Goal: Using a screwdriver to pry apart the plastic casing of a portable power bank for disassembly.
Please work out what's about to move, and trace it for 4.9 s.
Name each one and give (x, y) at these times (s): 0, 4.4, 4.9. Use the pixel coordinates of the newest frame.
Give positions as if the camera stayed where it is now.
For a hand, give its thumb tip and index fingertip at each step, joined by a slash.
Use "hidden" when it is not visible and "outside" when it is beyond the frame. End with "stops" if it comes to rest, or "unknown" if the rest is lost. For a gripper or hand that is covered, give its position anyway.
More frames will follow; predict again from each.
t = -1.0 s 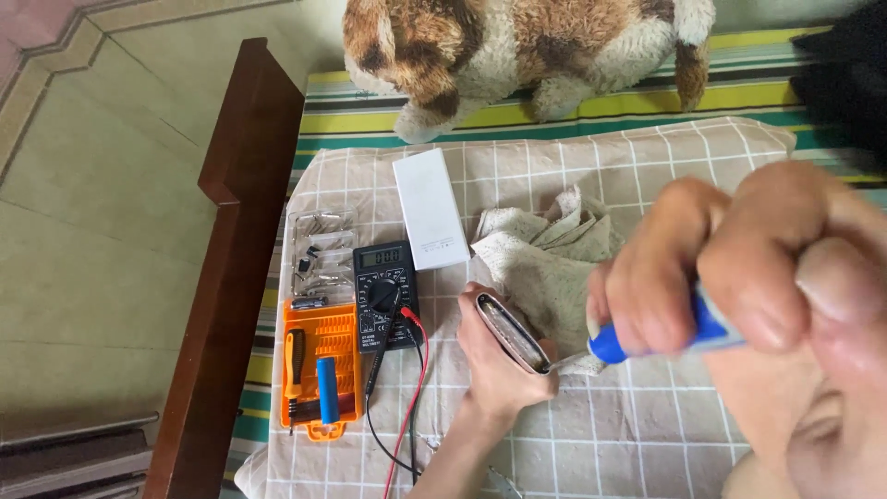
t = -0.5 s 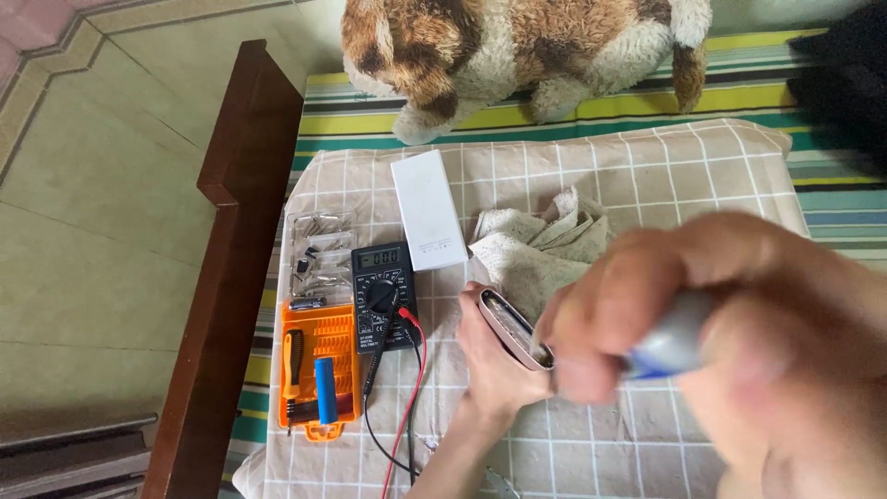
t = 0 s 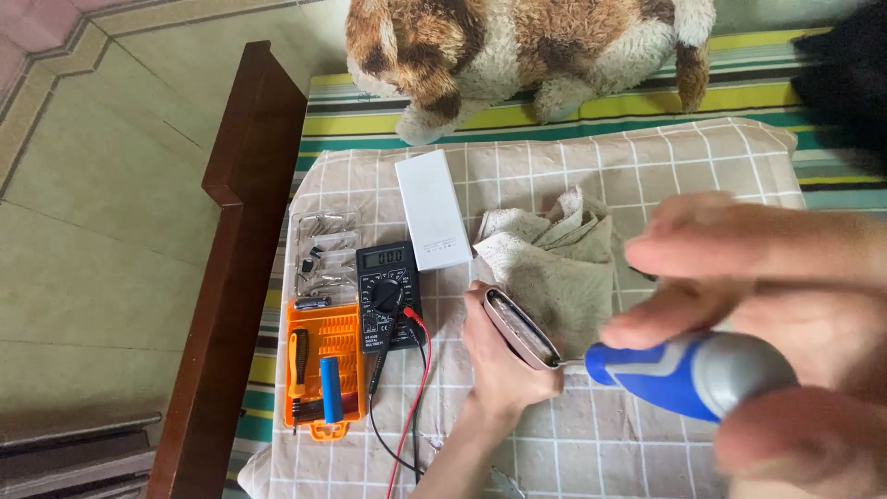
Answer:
pink power bank: (521, 330) (523, 325) (529, 312)
left hand: (543, 345)/(498, 310) (554, 335)/(505, 304) (577, 329)/(499, 281)

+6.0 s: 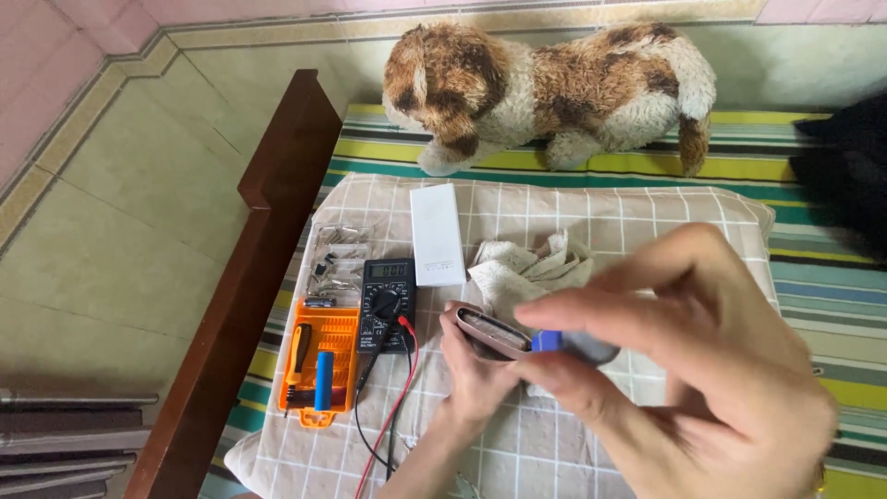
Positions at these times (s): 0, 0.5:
blue and grey screwdriver: (561, 344) (547, 315)
right hand: (520, 355)/(544, 295) (516, 326)/(532, 262)

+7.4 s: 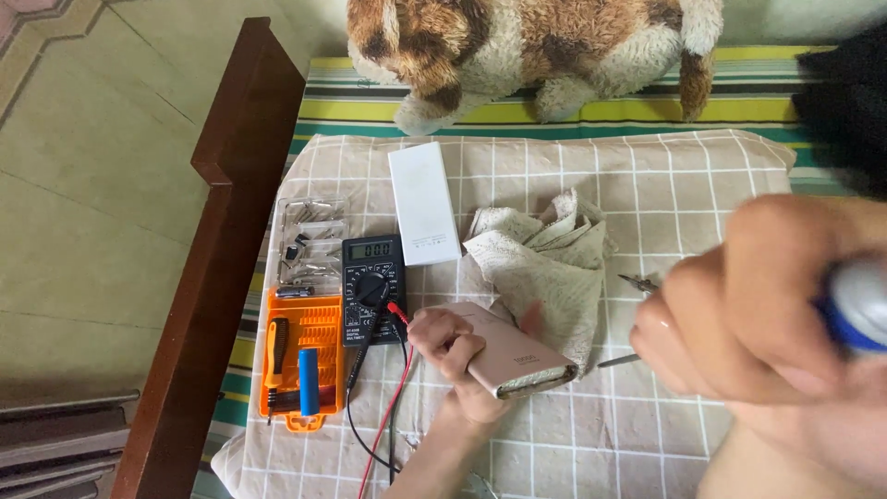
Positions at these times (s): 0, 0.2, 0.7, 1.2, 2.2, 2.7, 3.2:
blue and grey screwdriver: (755, 330) (695, 264) (665, 233) (667, 231) (674, 269) hidden hidden
left hand: (543, 316)/(479, 342) (544, 318)/(482, 343) (542, 320)/(480, 337) (543, 316)/(477, 330) (558, 331)/(443, 321) (570, 350)/(491, 314) (573, 347)/(502, 314)
right hand: (843, 306)/(812, 381) (746, 164)/(704, 269) (697, 109)/(674, 208) (709, 103)/(683, 204) (758, 162)/(688, 279) unknown

